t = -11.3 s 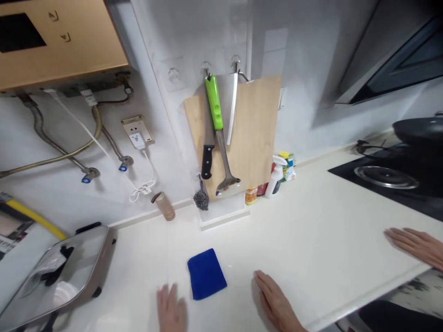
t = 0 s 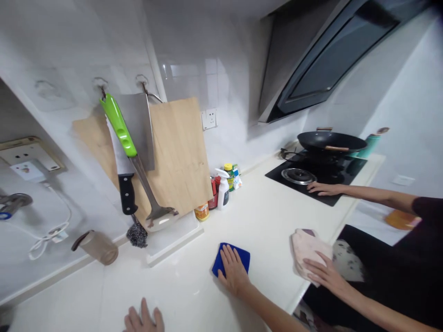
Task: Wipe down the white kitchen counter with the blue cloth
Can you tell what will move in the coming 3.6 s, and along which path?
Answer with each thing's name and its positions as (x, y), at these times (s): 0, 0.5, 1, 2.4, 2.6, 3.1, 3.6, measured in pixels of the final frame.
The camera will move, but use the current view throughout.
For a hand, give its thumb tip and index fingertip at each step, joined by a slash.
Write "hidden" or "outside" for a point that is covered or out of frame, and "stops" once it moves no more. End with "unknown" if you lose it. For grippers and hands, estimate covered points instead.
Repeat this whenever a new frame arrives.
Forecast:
blue cloth: (231, 262) (252, 308) (277, 289) (267, 313) (270, 312) outside outside
right hand: (220, 272)/(220, 251) (240, 324)/(234, 291) (267, 298)/(267, 274) (257, 326)/(252, 296) (260, 326)/(256, 296) outside outside

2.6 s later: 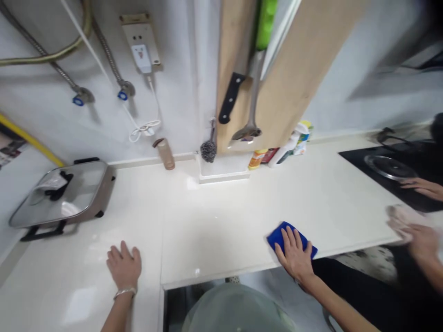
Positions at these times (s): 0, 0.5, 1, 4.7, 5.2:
blue cloth: (291, 243) (205, 258) (157, 268) (184, 172) (183, 178)
right hand: (278, 245)/(282, 230) (196, 275)/(193, 251) (144, 293)/(145, 264) (178, 177)/(182, 168) (176, 184)/(180, 174)

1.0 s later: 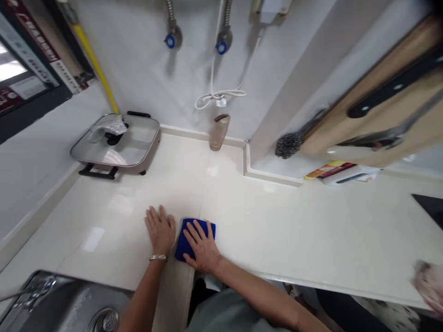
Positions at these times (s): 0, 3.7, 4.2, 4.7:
blue cloth: (195, 240) (228, 155) (227, 161) (234, 208)
right hand: (183, 258)/(183, 231) (221, 158)/(227, 150) (219, 164)/(224, 155) (224, 217)/(227, 200)

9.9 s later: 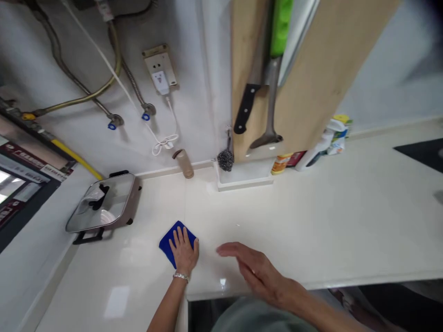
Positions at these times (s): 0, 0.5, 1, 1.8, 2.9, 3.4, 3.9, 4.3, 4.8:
blue cloth: (178, 244) (203, 248) (202, 249) (155, 240) (243, 247) (243, 246) (255, 244) (289, 230) (291, 228)
left hand: (195, 240)/(184, 228) (222, 249)/(211, 232) (221, 250)/(210, 233) (173, 239)/(163, 228) (198, 230)/(192, 220) (198, 230)/(192, 220) unknown

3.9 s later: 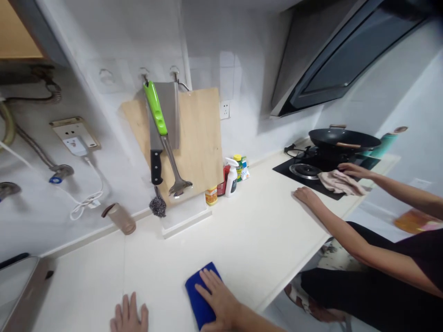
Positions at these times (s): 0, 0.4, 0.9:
blue cloth: (206, 296) (232, 262) (233, 260)
right hand: outside/(197, 285) (237, 284)/(230, 253) (239, 273)/(231, 263)

